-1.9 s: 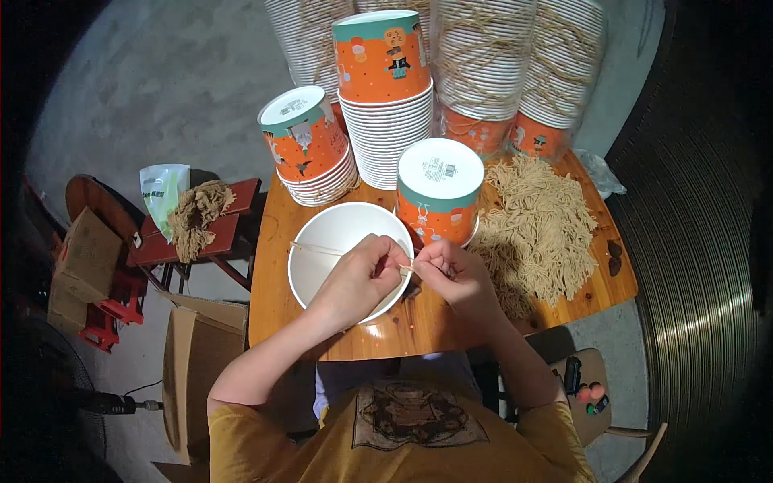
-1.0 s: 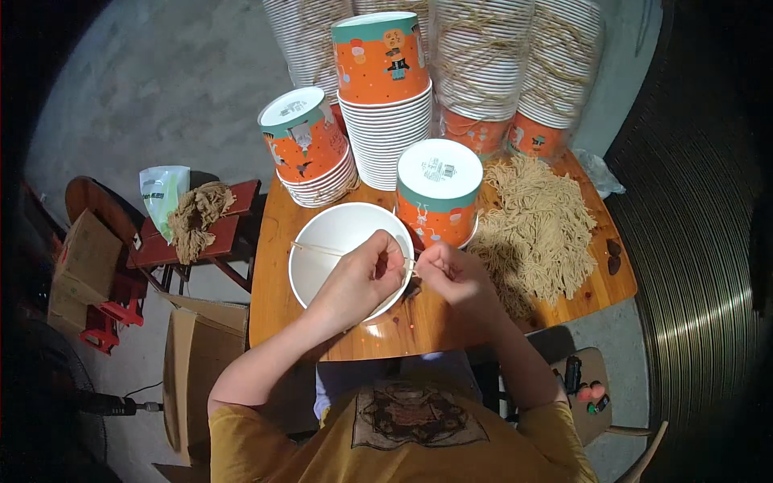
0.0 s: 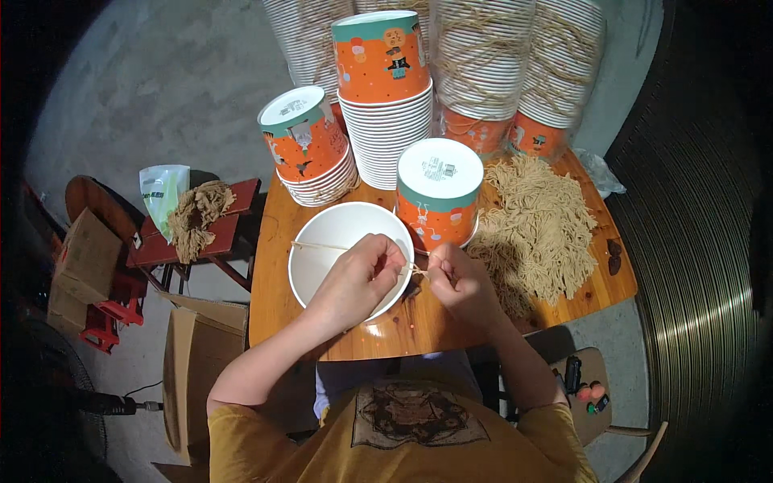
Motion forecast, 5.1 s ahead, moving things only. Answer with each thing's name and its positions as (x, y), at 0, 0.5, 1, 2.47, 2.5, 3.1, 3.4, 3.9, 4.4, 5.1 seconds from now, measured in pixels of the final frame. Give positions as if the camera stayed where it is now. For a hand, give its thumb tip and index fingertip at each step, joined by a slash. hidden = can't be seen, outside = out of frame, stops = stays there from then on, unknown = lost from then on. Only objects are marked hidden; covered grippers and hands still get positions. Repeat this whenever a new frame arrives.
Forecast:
orange paper bucket: (348, 260) (349, 260) (347, 258) (309, 279) (307, 287) (269, 112) (281, 101) (296, 99) (275, 86) (306, 73)
piece of tan twine: (341, 249) (342, 252) (337, 248) (357, 244) (353, 241) hidden hidden hidden hidden (330, 104)
left hand: (398, 267)/(394, 263) (402, 270)/(398, 266) (395, 264)/(388, 258) (332, 304)/(337, 283) (323, 299)/(328, 279) (234, 104)/(252, 99) (234, 98)/(256, 89) (250, 106)/(273, 100) (223, 93)/(248, 85) (259, 81)/(267, 79)
right hand: (432, 273)/(438, 267) (420, 278)/(429, 272) (426, 278)/(429, 273) (385, 282)/(382, 274) (384, 271)/(383, 261) (305, 158)/(337, 109) (303, 126)/(340, 107) (314, 119)/(342, 114) (299, 112)/(307, 110) (347, 121)/(346, 108)

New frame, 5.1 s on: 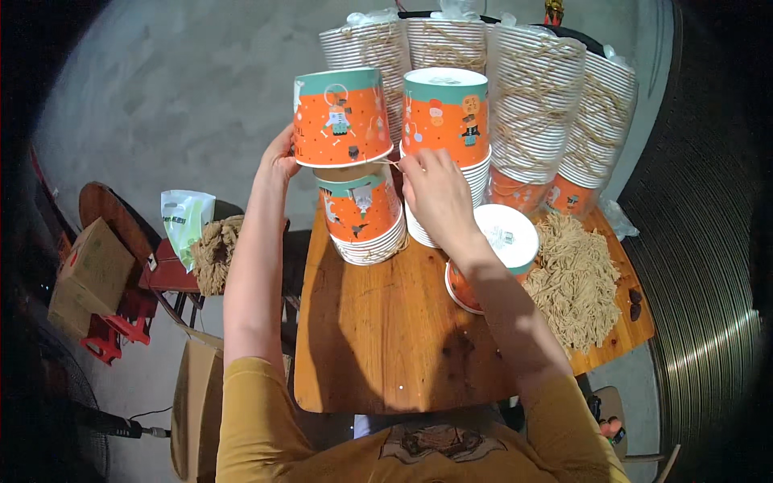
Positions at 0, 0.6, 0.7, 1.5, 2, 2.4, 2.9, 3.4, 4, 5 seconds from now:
orange paper bucket: (342, 118) (323, 102) (321, 101) (343, 120) (342, 160) (341, 178) (343, 194) stops
orange paper bucket: (501, 251) (501, 251) (501, 251) (501, 251) (501, 251) (501, 251) (501, 251) (489, 258) (516, 255) (526, 211)
orange paper bucket: hidden hidden hidden hidden hidden hidden hidden hidden (454, 280) (420, 263)
piece of tan twine: (384, 162) (377, 151) (375, 157) (378, 183) hidden hidden hidden hidden hidden hidden
left hand: (293, 123)/(301, 121) (286, 121)/(296, 115) (282, 121)/(294, 115) (303, 118)/(316, 118) (279, 129)/(288, 137) (287, 175)/(303, 167) (288, 204)/(303, 196) (437, 267)/(441, 253) (434, 255)/(451, 256) (367, 276)/(366, 277)
right hand: (401, 181)/(401, 168) (421, 185)/(415, 181) (412, 183)/(415, 170) (396, 215)/(412, 202) (379, 214)/(390, 190) (361, 224)/(377, 185) (381, 280)/(384, 243) (515, 245)/(512, 228) (560, 241)/(548, 246) (537, 240)/(513, 233)

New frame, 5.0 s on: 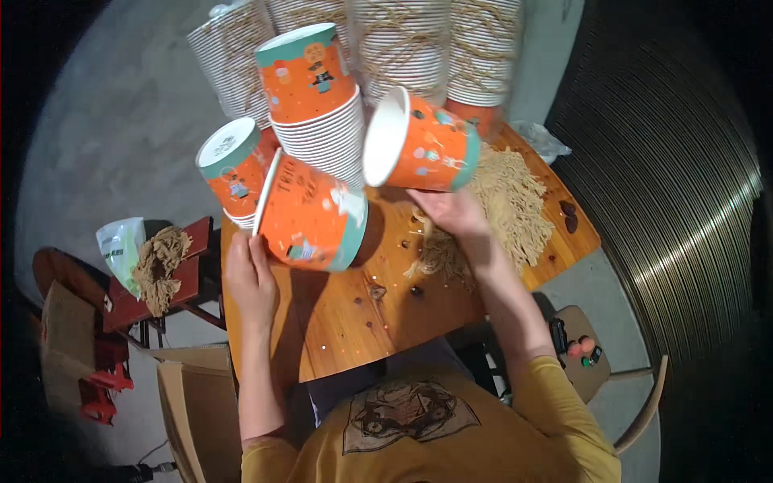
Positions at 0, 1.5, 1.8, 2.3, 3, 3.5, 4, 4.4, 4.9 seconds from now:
orange paper bucket: (422, 142) (408, 165) stops
orange paper bucket: (309, 215) (307, 250) (307, 250) (307, 250) (286, 278) stops
piece of tan twine: hidden hidden (352, 347) (348, 348) (363, 273) (363, 308) (352, 312) (347, 293) (338, 292)
left hand: (254, 239)/(258, 240) (375, 348)/(371, 313) (365, 384)/(363, 365) (342, 355)/(327, 356) (257, 341)/(270, 313) (356, 316)/(349, 301) (343, 317)/(337, 311) (327, 303)/(320, 287) (326, 303)/(323, 280)
right hand: (445, 170)/(419, 169) (452, 275)/(451, 272) (351, 361)/(359, 348) (358, 350)/(362, 349) (369, 264)/(374, 271) (366, 297)/(366, 303) (358, 312)/(360, 309) (351, 297)/(358, 291) (341, 293)/(349, 285)

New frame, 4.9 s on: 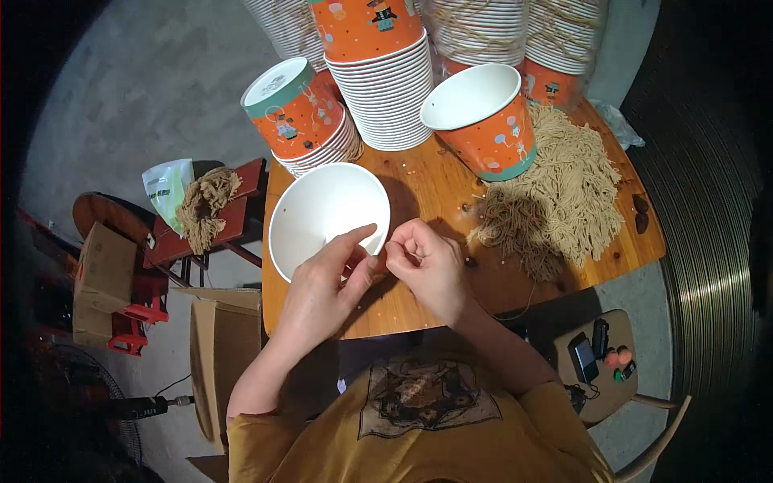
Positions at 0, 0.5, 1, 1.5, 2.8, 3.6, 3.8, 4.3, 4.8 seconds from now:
piece of tan twine: (386, 250) (391, 247) (388, 229) (397, 227) (399, 225) (404, 226) (400, 224) (396, 218) (396, 218)
left hand: (370, 262)/(370, 235) (370, 237)/(366, 239) (388, 215)/(387, 214) (389, 225)/(396, 227) (392, 227)/(395, 228) (389, 242)/(391, 222) (391, 235)/(388, 216) (389, 231)/(387, 211) (386, 235)/(392, 211)
right hand: (389, 252)/(399, 245) (396, 252)/(402, 246) (395, 238)/(401, 234) (388, 210)/(400, 206) (403, 230)/(414, 227) (421, 216)/(418, 215) (415, 225)/(416, 220) (403, 228)/(408, 224) (401, 227)/(406, 224)

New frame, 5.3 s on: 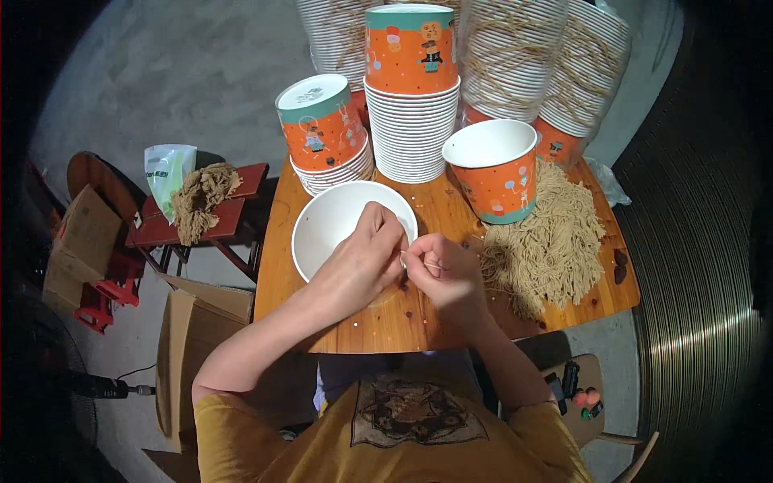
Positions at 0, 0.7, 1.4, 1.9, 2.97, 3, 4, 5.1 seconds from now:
piece of tan twine: (408, 255) (406, 255) (407, 250) (406, 247) (407, 238) (407, 238) (406, 239) (407, 249)
left hand: (398, 261)/(397, 242) (393, 254)/(388, 247) (397, 257)/(391, 237) (404, 250)/(395, 240) (406, 244)/(404, 244) (405, 243)/(403, 243) (401, 226)/(402, 232) (388, 245)/(382, 247)
right hand: (409, 260)/(416, 258) (407, 259)/(415, 251) (410, 257)/(417, 253) (420, 254)/(418, 246) (413, 244)/(415, 231) (414, 243)/(415, 231) (412, 247)/(411, 239) (417, 254)/(420, 248)

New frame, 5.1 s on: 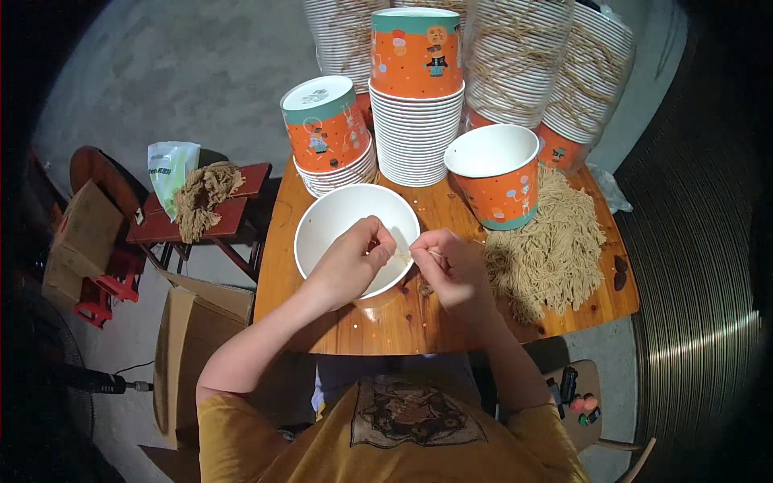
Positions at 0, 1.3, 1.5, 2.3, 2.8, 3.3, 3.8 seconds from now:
left hand: (389, 248)/(383, 250) (404, 248)/(403, 244) (408, 247)/(402, 247) (402, 256)/(391, 250) (405, 257)/(402, 249) (410, 255)/(400, 252) (407, 262)/(398, 257)
right hand: (418, 257)/(422, 252) (419, 231)/(412, 229) (417, 236)/(407, 231) (409, 233)/(399, 231) (416, 227)/(406, 219) (406, 230)/(396, 224) (396, 228)/(387, 224)

